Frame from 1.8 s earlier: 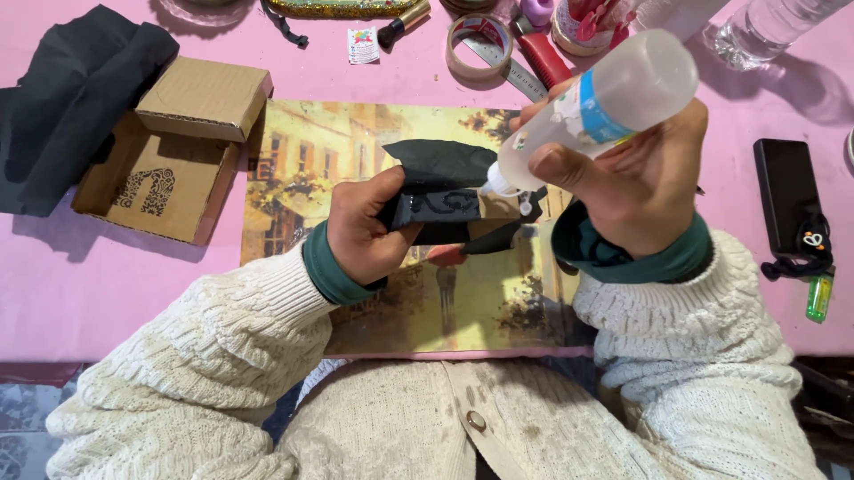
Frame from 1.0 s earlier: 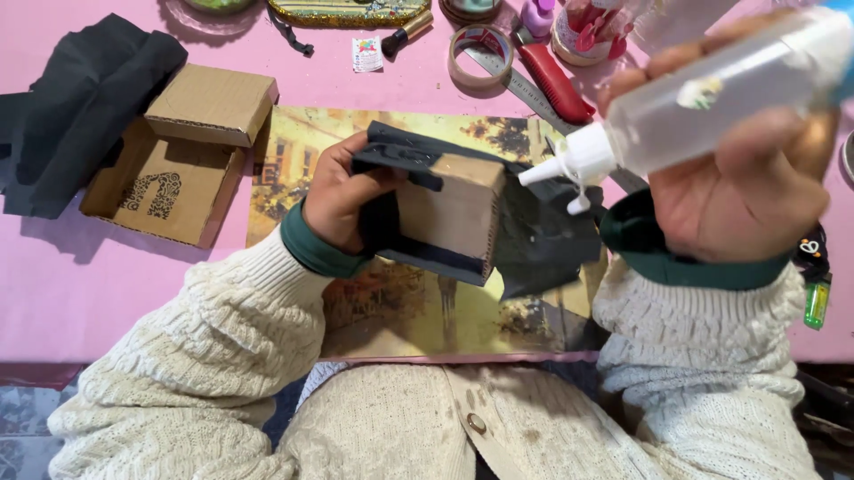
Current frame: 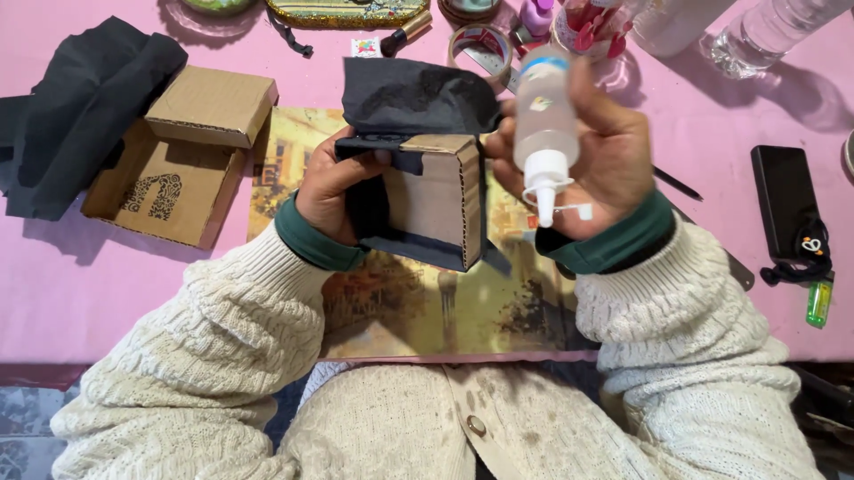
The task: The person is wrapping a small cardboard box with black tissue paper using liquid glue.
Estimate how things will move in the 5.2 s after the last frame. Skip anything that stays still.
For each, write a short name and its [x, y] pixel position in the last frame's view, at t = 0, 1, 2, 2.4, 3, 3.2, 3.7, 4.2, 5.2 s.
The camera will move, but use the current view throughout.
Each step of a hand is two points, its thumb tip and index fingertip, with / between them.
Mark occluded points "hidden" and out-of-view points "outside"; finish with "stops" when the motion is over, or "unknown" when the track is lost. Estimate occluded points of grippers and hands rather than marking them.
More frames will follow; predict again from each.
small cardboard box with black tissue paper wrap: [419, 193] [426, 205] [428, 203] [428, 204] [430, 204] [428, 204] [424, 200] [431, 204] [432, 208]
clear glue bottle with blue label: [546, 123] [666, 156] [665, 134] [657, 147] [653, 156] [647, 166] [651, 153] [652, 158] [701, 121]
left hand: [380, 166]/[383, 134] [390, 176]/[402, 154] [390, 176]/[403, 153] [391, 176]/[403, 153] [393, 176]/[405, 155] [391, 175]/[401, 153] stops
right hand: [592, 67]/[520, 96] [627, 201]/[664, 110] [620, 173]/[690, 97] [609, 184]/[664, 98] [604, 201]/[653, 113] [605, 211]/[637, 125] [599, 193]/[660, 110] [601, 204]/[641, 118] [747, 126]/[712, 75]

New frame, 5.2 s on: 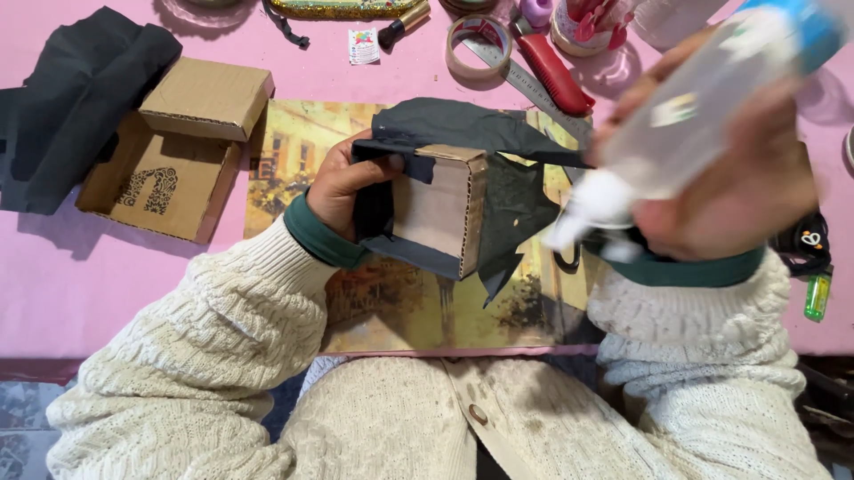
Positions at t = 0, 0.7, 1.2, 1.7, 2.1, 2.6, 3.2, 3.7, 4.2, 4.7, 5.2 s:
small cardboard box with black tissue paper wrap: [430, 204] [444, 214] [444, 214] [448, 217] [450, 222] [441, 226] [439, 214] [435, 217] [438, 216] [438, 221] [443, 228]
clear glue bottle with blue label: [694, 109] [682, 155] [734, 108] [697, 129] stops
left hand: [388, 176]/[398, 144] [405, 199]/[423, 153] [408, 200]/[422, 153] [407, 206]/[427, 159] [423, 211]/[439, 173] [415, 212]/[435, 203] [407, 189]/[425, 182] [399, 193]/[431, 175] [395, 205]/[437, 170] [389, 211]/[435, 183] [393, 229]/[428, 196]
right hand: [743, 117]/[708, 67] [702, 154]/[688, 138] [669, 142]/[687, 135] [653, 144]/[668, 147] [545, 157]/[513, 134] [506, 214]/[517, 209] [525, 204]/[530, 204] [490, 221]/[499, 179] [482, 215]/[477, 224] [481, 218]/[475, 226] [587, 264]/[491, 186]

